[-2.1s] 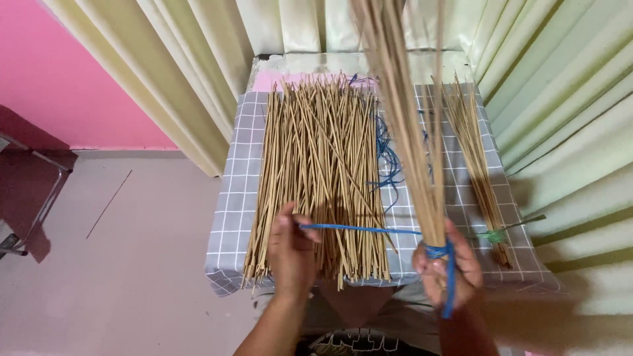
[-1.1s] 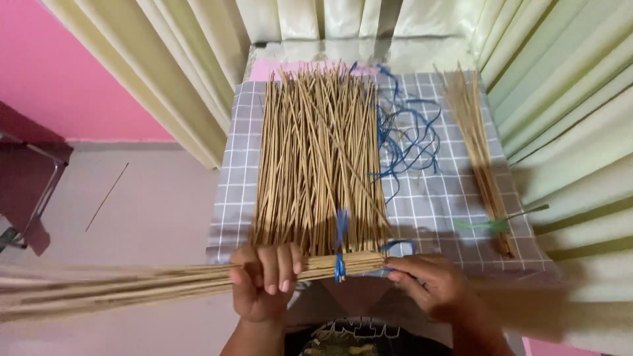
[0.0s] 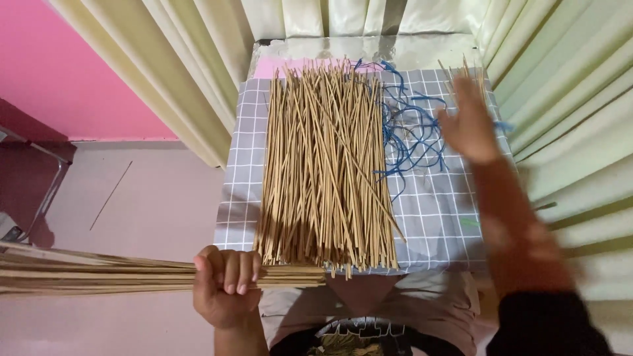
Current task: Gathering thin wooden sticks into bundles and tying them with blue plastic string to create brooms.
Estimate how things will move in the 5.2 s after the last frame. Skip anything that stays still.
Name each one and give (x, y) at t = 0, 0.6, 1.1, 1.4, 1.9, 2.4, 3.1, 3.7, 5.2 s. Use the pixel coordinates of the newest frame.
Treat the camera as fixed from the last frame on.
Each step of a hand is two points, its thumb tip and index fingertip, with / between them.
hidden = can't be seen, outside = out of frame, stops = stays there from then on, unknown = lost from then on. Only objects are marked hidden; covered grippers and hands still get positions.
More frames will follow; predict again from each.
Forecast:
bundle of thin wooden sticks: (148, 274) (293, 151) (375, 152) (365, 148) (512, 168) (488, 159) (441, 171) (441, 163) (423, 158)
blue plastic string tie: (497, 127) (477, 119) stops
left hand: (200, 257)/(220, 286) (359, 237)/(353, 247) (390, 257)/(392, 252) (385, 256)/(386, 254) (395, 272)/(395, 266) (391, 274)/(392, 244) (383, 260)/(383, 263) (382, 259)/(383, 257) (363, 258)/(364, 256)
right hand: (439, 113)/(452, 85) (344, 310)/(345, 310) (367, 275)/(359, 268) (368, 279)/(369, 257) (390, 262)/(371, 236) (408, 233)/(385, 234) (401, 229)/(391, 230) (389, 237)/(392, 234) (378, 233)/(383, 229)

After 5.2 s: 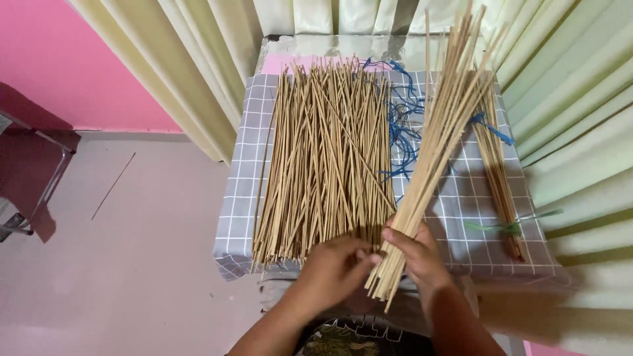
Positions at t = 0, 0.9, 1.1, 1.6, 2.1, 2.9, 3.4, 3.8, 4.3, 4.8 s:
bundle of thin wooden sticks: (433, 158) (487, 166) (481, 167) (437, 150) (484, 165) (434, 154) (430, 159) (434, 158) (437, 157) (431, 157)
left hand: (371, 256)/(372, 254) (272, 208)/(275, 211) (271, 208)/(272, 205) (383, 253)/(386, 248) (269, 203)/(267, 202) (380, 260)/(381, 239) (385, 267)/(385, 234) (386, 272)/(385, 238) (384, 268)/(385, 239) (381, 263)/(384, 240)
right hand: (385, 232)/(390, 228) (428, 227)/(435, 223) (423, 229)/(429, 225) (382, 228)/(385, 224) (422, 217)/(428, 212) (378, 235)/(382, 227) (376, 236)/(380, 230) stops

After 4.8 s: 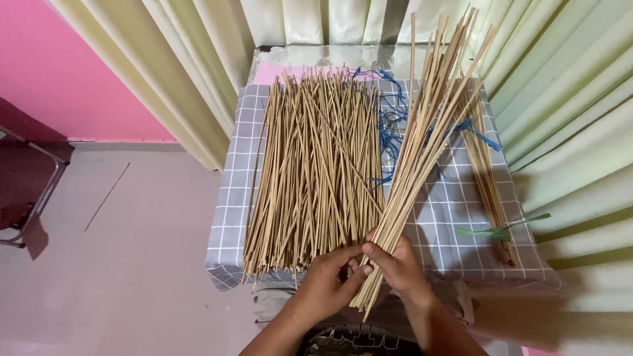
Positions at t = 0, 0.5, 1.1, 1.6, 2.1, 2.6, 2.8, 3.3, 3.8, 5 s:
bundle of thin wooden sticks: (415, 166) (414, 167) (450, 175) (442, 175) (429, 176) (425, 169) (410, 172) (444, 178) (423, 180) (419, 183)
left hand: (368, 272)/(371, 249) (358, 263)/(366, 250) (257, 213)/(261, 209) (261, 215)/(260, 211) (363, 276)/(368, 263) (375, 276)/(373, 277) (361, 266)/(367, 271) (240, 225)/(243, 224) (318, 241)/(319, 236) (310, 240)/(312, 250)
right hand: (365, 246)/(367, 241) (365, 248)/(365, 251) (403, 232)/(406, 232) (394, 235)/(396, 234) (378, 237)/(379, 239) (374, 241)/(371, 251) (370, 244)/(367, 246) (399, 234)/(402, 237) (373, 241)/(373, 244) (370, 244)/(369, 238)

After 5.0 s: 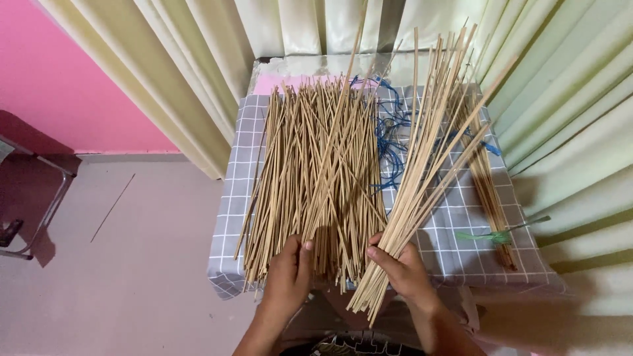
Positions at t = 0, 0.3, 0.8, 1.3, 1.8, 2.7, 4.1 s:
bundle of thin wooden sticks: (417, 188) (422, 184) (430, 186) (421, 188) (397, 184) (415, 186) (405, 183)
left hand: (310, 246)/(312, 257) (276, 231)/(284, 240) (261, 227)/(262, 232) (283, 228)/(285, 222) (357, 267)/(357, 272) (329, 251)/(333, 247) (363, 270)/(363, 266)
right hand: (371, 250)/(369, 244) (376, 249)/(375, 245) (386, 246)/(385, 242) (377, 249)/(377, 246) (360, 245)/(359, 239) (372, 243)/(376, 244) (368, 241)/(367, 240)

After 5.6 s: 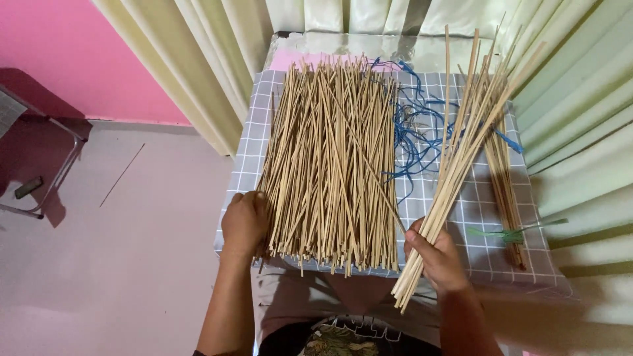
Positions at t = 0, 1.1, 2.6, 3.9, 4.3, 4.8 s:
bundle of thin wooden sticks: (455, 173) (421, 168) (432, 169) (461, 177) (437, 175) (410, 175)
left hand: (261, 197)/(258, 199) (371, 248)/(371, 257) (355, 250)/(359, 248) (262, 206)/(257, 200) (336, 231)/(339, 225) (385, 257)/(374, 273)
right hand: (410, 231)/(413, 234) (379, 230)/(378, 233) (382, 229)/(385, 228) (422, 218)/(414, 220) (400, 221)/(393, 224) (386, 228)/(371, 214)

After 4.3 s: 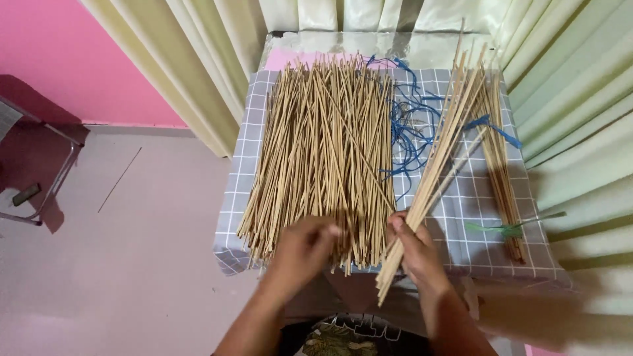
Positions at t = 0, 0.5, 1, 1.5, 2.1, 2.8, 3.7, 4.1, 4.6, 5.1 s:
bundle of thin wooden sticks: (433, 173) (406, 173) (435, 183) (478, 181) (455, 181) (447, 180) (412, 171) (475, 179) (418, 183) (431, 194)
left hand: (333, 232)/(335, 226) (383, 257)/(372, 273) (336, 235)/(341, 242) (273, 213)/(272, 225) (246, 194)/(238, 193) (261, 181)/(248, 189) (377, 262)/(376, 261) (289, 207)/(285, 206) (366, 260)/(364, 265) (347, 251)/(351, 257)
right hand: (397, 219)/(390, 224) (383, 227)/(368, 214) (408, 225)/(392, 219) (443, 221)/(432, 219) (424, 223)/(415, 223) (415, 222)/(406, 224) (379, 231)/(365, 225) (433, 226)/(418, 221) (389, 230)/(376, 232) (397, 224)/(383, 228)

